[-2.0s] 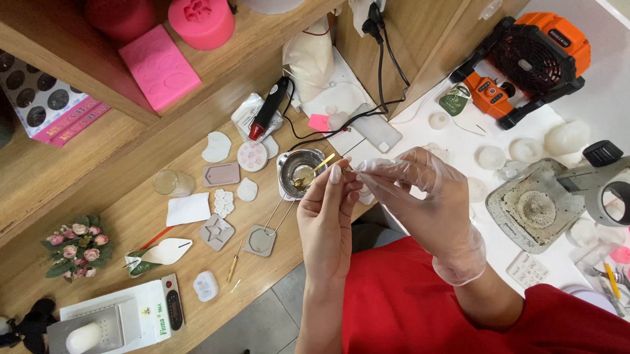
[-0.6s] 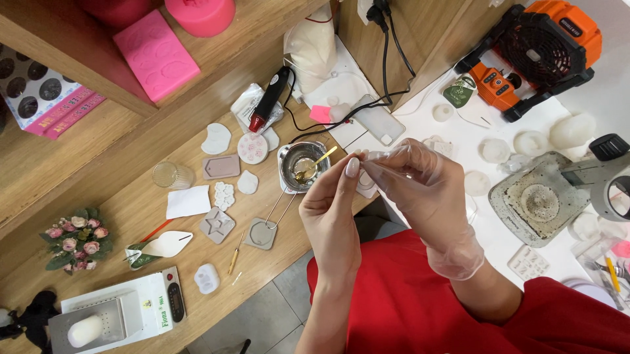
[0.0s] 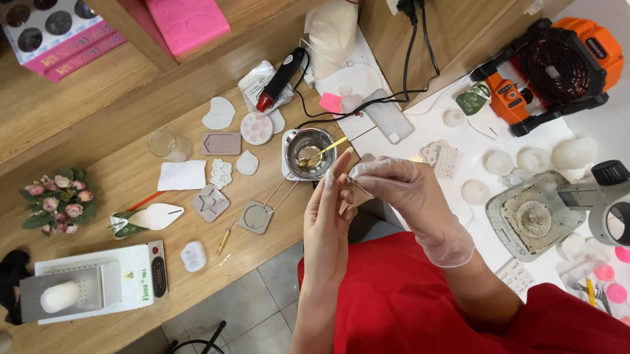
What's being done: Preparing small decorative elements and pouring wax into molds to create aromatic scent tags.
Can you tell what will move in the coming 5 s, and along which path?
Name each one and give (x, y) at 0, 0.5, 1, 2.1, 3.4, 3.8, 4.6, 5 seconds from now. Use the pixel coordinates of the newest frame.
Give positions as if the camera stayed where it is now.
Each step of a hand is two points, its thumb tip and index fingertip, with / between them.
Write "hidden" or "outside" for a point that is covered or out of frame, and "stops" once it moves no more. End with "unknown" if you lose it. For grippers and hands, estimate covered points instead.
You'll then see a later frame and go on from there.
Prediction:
small gold spoon: (323, 151) (323, 151) (323, 151) (310, 151) (319, 140) (319, 140) (325, 131) (323, 137)
small metal wick tab: (348, 180) (329, 199) (317, 203) (282, 206) (285, 205) (288, 197) hidden hidden
short white candle wick: (353, 181) (332, 196) (323, 200) hidden (273, 204) (270, 203) (269, 207) (253, 230)
left hand: (331, 177)/(344, 154) (339, 202)/(332, 183) (323, 216)/(320, 192) (276, 215)/(282, 208) (290, 209)/(283, 197) (291, 201)/(286, 194) (291, 182)/(286, 176) (261, 211)/(255, 208)
right hand: (352, 182)/(350, 176) (335, 195)/(329, 192) (331, 197)/(324, 194) (325, 137)/(334, 135) (333, 123)/(331, 127) (335, 122)/(333, 126) (345, 115)/(344, 117) (338, 122)/(338, 124)

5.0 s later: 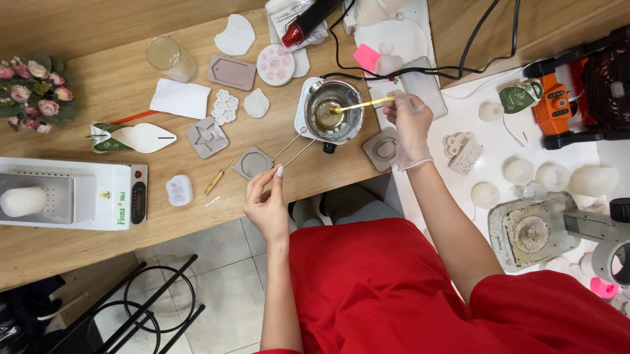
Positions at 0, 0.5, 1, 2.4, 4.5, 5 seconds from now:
small gold spoon: (362, 104) (349, 110) (355, 113) hidden (410, 126) (410, 126)
short white candle wick: (269, 191) (259, 200) (287, 211) hidden hidden hidden
left hand: (282, 172)/(276, 167) (266, 185)/(262, 181) (285, 195)/(285, 189) unknown
right hand: (393, 93)/(391, 96) (383, 92)/(376, 94) (383, 104)/(385, 106) (387, 299)/(377, 296) (414, 306)/(409, 300) unknown

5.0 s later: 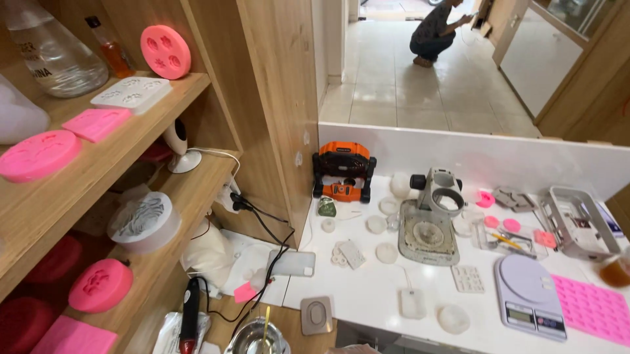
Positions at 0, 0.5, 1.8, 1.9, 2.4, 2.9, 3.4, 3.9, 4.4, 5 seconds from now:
small metal wick tab: hidden hidden (289, 343) (289, 343) outside outside outside outside outside outside
short white candle wick: hidden hidden (286, 346) (284, 344) (296, 343) (280, 346) (285, 352) outside outside outside

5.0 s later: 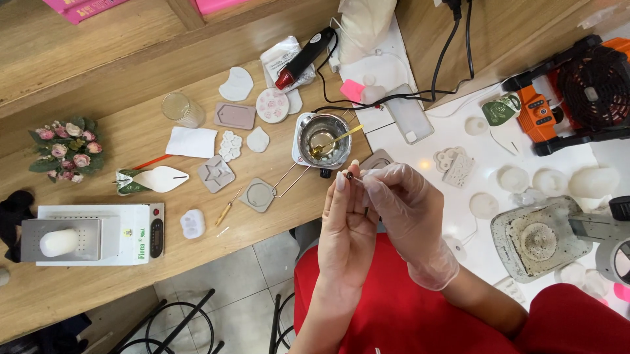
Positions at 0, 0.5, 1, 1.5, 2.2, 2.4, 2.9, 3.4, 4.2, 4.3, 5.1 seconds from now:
small metal wick tab: (349, 175) (351, 177) (338, 182) (301, 204) (208, 273) (204, 276) (222, 250) (213, 242) (236, 226) (248, 220) (308, 191)
short white candle wick: (358, 179) (359, 182) (344, 187) (307, 205) (225, 261) (215, 267) (224, 253) (220, 242) (245, 224) (252, 220) (301, 188)
left hand: (342, 182)/(344, 174) (343, 184)/(345, 176) (331, 188)/(332, 182) (297, 216)/(295, 201) (211, 289)/(205, 266) (204, 291)/(199, 267) (221, 262)/(212, 241) (215, 257)/(209, 237) (229, 237)/(229, 216) (241, 231)/(237, 207) (291, 200)/(297, 175)
right hand: (367, 181)/(366, 186) (369, 183)/(366, 187) (352, 188)/(352, 194) (314, 207)/(319, 210) (233, 260)/(231, 259) (224, 261)/(224, 260) (232, 246)/(236, 250) (227, 242)/(230, 243) (262, 231)/(255, 221) (267, 228)/(261, 212) (341, 163)/(329, 148)

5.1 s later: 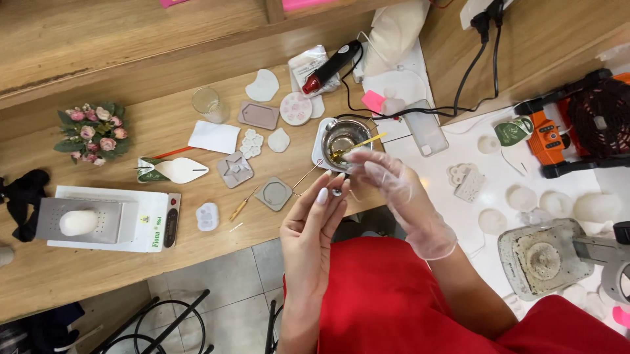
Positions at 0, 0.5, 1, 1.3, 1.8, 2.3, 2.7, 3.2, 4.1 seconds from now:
small gold spoon: (359, 145) (366, 143) (365, 139) (371, 139) (376, 136) (382, 129) (382, 127) (383, 128) (379, 138)
small metal wick tab: (337, 192) (341, 190) (349, 189) (348, 190) (350, 180) (349, 170) (347, 166) (348, 166) (351, 159)
left hand: (321, 199)/(326, 176) (349, 194)/(333, 178) (359, 193)/(344, 179) (357, 197)/(341, 181) (359, 189)/(339, 169) (355, 178)/(336, 159) (353, 176)/(333, 156) (353, 175)/(329, 153) (357, 168)/(324, 155)
right hand: (367, 169)/(355, 155) (385, 132)/(391, 132) (384, 128)/(384, 130) (391, 123)/(388, 127) (404, 123)/(399, 127) (409, 117)/(404, 121) (409, 115)/(404, 119) (409, 116)/(404, 120) (410, 121)/(405, 125)

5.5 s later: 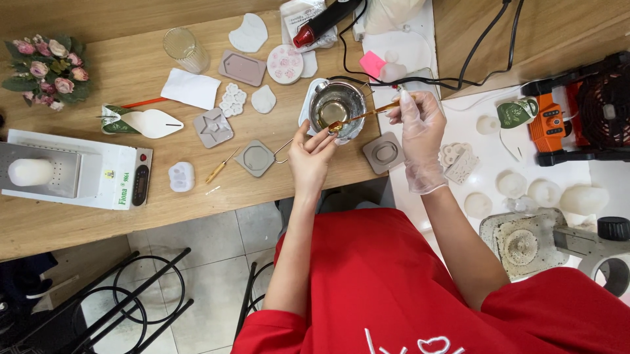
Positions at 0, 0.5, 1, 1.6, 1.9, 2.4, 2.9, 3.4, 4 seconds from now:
small gold spoon: (366, 114) (368, 114) (369, 114) (378, 105) (372, 108) (359, 116) (365, 117) stops
small metal wick tab: (332, 132) (332, 131) (332, 130) (333, 129) (328, 131) (327, 131) (344, 130) (353, 130) (353, 130)
left hand: (337, 144)/(304, 123) (337, 144)/(304, 124) (339, 141)/(306, 119) (339, 142)/(304, 119) (334, 141)/(299, 120) (335, 142)/(298, 120) (352, 143)/(315, 117) (362, 144)/(324, 115) (363, 145)/(325, 113)
right hand: (406, 92)/(400, 102) (407, 92)/(401, 101) (408, 97)/(403, 103) (423, 93)/(418, 97) (402, 96)/(397, 101) (380, 109)/(377, 112) (340, 159)/(351, 131) (347, 144)/(352, 140) (347, 143)/(354, 140)

